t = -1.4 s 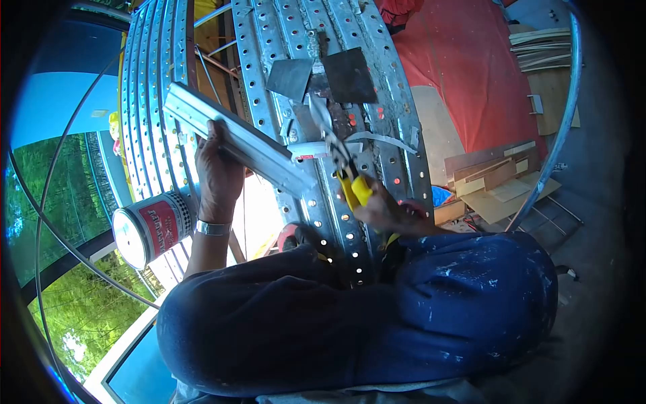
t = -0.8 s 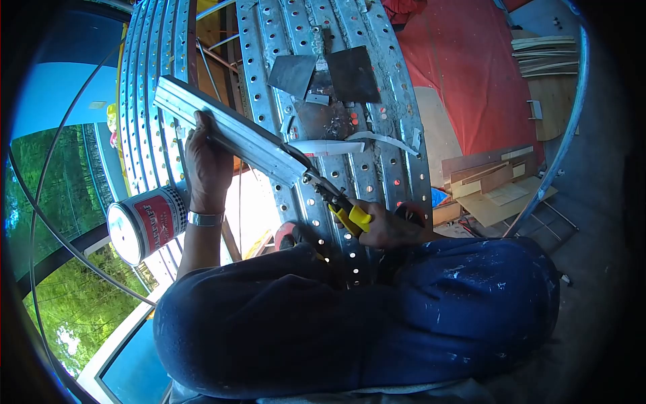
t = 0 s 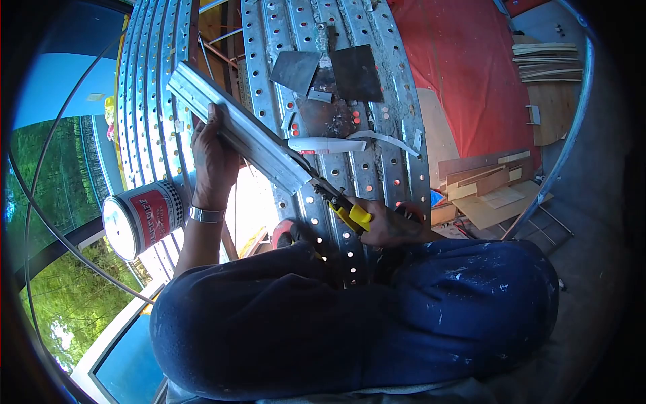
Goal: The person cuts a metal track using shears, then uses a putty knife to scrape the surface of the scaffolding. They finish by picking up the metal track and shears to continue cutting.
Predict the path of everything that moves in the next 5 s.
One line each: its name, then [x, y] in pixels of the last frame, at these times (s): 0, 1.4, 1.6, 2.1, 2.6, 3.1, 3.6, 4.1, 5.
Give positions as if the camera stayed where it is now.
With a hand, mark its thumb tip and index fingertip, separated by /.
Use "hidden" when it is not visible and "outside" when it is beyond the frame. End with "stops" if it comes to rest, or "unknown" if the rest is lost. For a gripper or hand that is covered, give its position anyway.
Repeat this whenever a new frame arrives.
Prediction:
silver metal track: [240, 128] [248, 136] [252, 136] [252, 138] [249, 132] [248, 140] [250, 140] [246, 138] [218, 127]
yellow-handled shears: [330, 193] [331, 201] [333, 203] [329, 206] [323, 205] [328, 207] [329, 211] [318, 210] [323, 200]
left hand: [215, 111]/[223, 109] [224, 116]/[239, 118] [232, 116]/[240, 119] [225, 117]/[247, 123] [224, 109]/[245, 111] [223, 124]/[236, 125] [245, 127]/[237, 122] [233, 118]/[237, 122] [201, 97]/[230, 102]
right hand: [361, 234]/[340, 211] [344, 247]/[337, 218] [343, 245]/[340, 218] [335, 244]/[336, 235] [329, 242]/[330, 236] [338, 249]/[335, 232] [334, 248]/[336, 240] [327, 247]/[327, 241] [342, 243]/[333, 224]

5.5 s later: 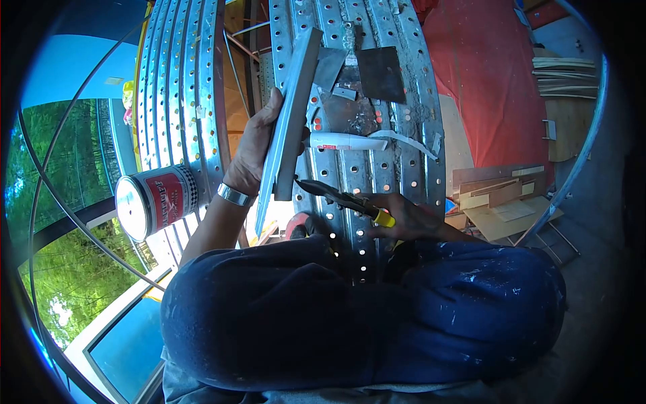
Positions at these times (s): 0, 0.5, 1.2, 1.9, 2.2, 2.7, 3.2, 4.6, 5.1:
silver metal track: [292, 119] [310, 132] [304, 128] [311, 132] [312, 132] [319, 134] [319, 134] [318, 133] [314, 134]
left hand: [269, 89]/[303, 107] [294, 104]/[319, 124] [290, 106]/[313, 122] [299, 107]/[322, 126] [300, 107]/[322, 125] [311, 111]/[328, 132] [312, 111]/[328, 131] [310, 107]/[321, 129] [304, 110]/[317, 129]
right hand: [368, 237]/[357, 203] [373, 234]/[365, 193] [384, 219]/[368, 191] [391, 217]/[369, 193] [390, 218]/[365, 192] [390, 220]/[367, 194] [389, 221]/[366, 191] [380, 219]/[368, 193] [381, 215]/[372, 192]

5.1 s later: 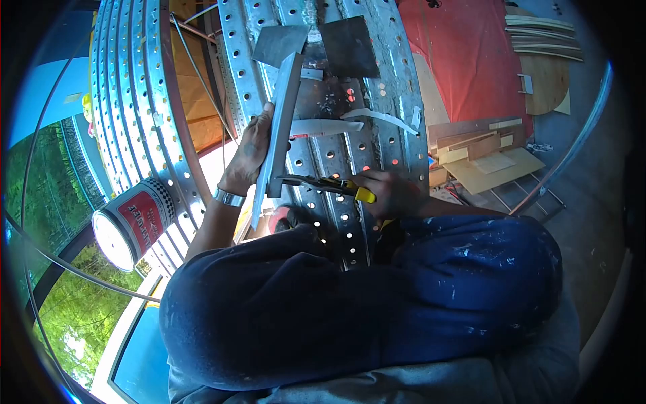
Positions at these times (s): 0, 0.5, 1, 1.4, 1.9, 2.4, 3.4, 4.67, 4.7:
silver metal track: [282, 128] [285, 128] [293, 126] [291, 125] [287, 128] [281, 124] [272, 115] [226, 114] [226, 115]
yellow-handled shears: [330, 186] [331, 187] [334, 190] [334, 189] [329, 191] [322, 188] [330, 192] [351, 145] [350, 145]
left hand: [267, 104]/[285, 121] [271, 104]/[288, 121] [279, 97]/[297, 121] [280, 96]/[297, 120] [273, 107]/[288, 128] [270, 98]/[285, 118] [259, 112]/[266, 106] [191, 102]/[216, 97] [190, 102]/[217, 98]
right hand: [365, 203]/[352, 181] [357, 215]/[346, 180] [361, 208]/[351, 181] [367, 208]/[349, 175] [354, 213]/[345, 179] [355, 207]/[341, 179] [360, 213]/[353, 194] [375, 181]/[374, 154] [375, 180]/[374, 151]

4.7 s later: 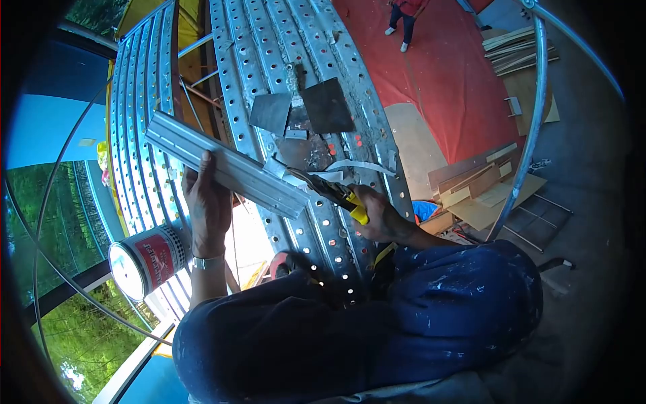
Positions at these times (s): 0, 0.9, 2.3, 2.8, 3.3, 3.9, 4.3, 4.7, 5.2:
silver metal track: [226, 166] [216, 161] [226, 172] [205, 173] [194, 179] [193, 183] [197, 184] stops
yellow-handled shears: [329, 190] [324, 193] [319, 202] [324, 201] [327, 202] [320, 205] [320, 206] [321, 209] [322, 212]
left hand: [201, 155]/[219, 153] [218, 161]/[213, 153] [201, 159]/[212, 152] [195, 165]/[195, 160] [173, 172]/[184, 161] [170, 174]/[164, 175] [175, 174]/[167, 177] [204, 171]/[177, 175] [182, 171]/[173, 175]
right hand: [354, 217]/[350, 193] [352, 216]/[351, 184] [350, 236]/[339, 218] [349, 242]/[342, 222] [338, 242]/[341, 227] [338, 241]/[341, 224] [341, 242]/[342, 224] [341, 248]/[334, 232] [342, 243]/[341, 232]

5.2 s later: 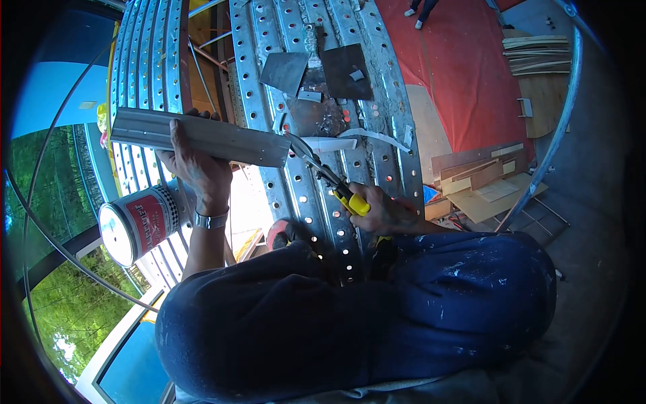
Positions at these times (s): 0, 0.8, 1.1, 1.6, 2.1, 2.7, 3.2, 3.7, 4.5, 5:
silver metal track: [201, 136] [197, 136] [198, 137] [204, 135] [205, 135] [205, 133] [209, 134] [210, 134] [216, 136] [221, 135]
yellow-handled shears: [332, 180] [330, 179] [330, 180] [332, 183] [332, 186] [327, 192] stops
left hand: [181, 122]/[172, 128] [172, 124]/[187, 112] [178, 121]/[185, 114] [184, 118]/[177, 125] [187, 115]/[183, 121] [193, 111]/[186, 115] [197, 111]/[194, 115] [195, 109]/[198, 114] [197, 113]/[205, 112] [207, 114]/[219, 111]
right hand: [350, 216]/[351, 204] [353, 223]/[347, 206] [351, 224]/[345, 207] [351, 221]/[351, 210] [351, 217]/[352, 208] [349, 228]/[350, 217] [346, 227]/[349, 219] [347, 234]/[343, 219] [343, 237]/[340, 223] [341, 230]/[345, 219]

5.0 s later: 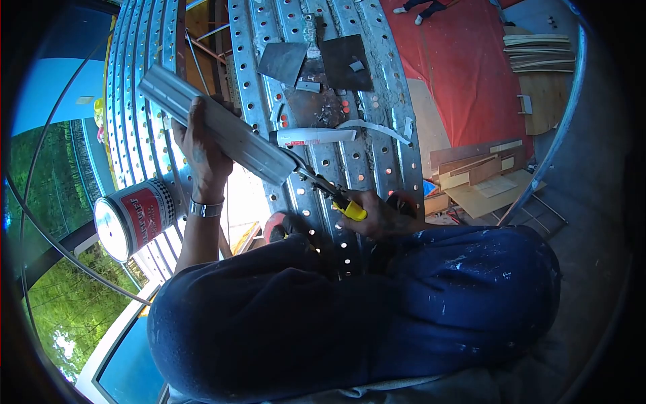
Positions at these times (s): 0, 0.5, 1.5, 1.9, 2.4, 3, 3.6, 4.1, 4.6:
silver metal track: [217, 125] [214, 125] [233, 125] [220, 125] [221, 124] [225, 127] [230, 124] [239, 127] [233, 123]
left hand: [202, 103]/[214, 101] [194, 98]/[210, 99] [214, 97]/[228, 95] [201, 99]/[221, 95] [205, 96]/[225, 96] [203, 100]/[226, 96] [213, 100]/[230, 97] [220, 101]/[242, 100] [218, 98]/[225, 98]
right hand: [339, 223]/[343, 212] [343, 232]/[339, 216] [336, 230]/[339, 216] [344, 235]/[335, 218] [346, 233]/[338, 213] [346, 233]/[338, 211] [347, 231]/[339, 211] [333, 224]/[337, 213] [339, 227]/[340, 206]

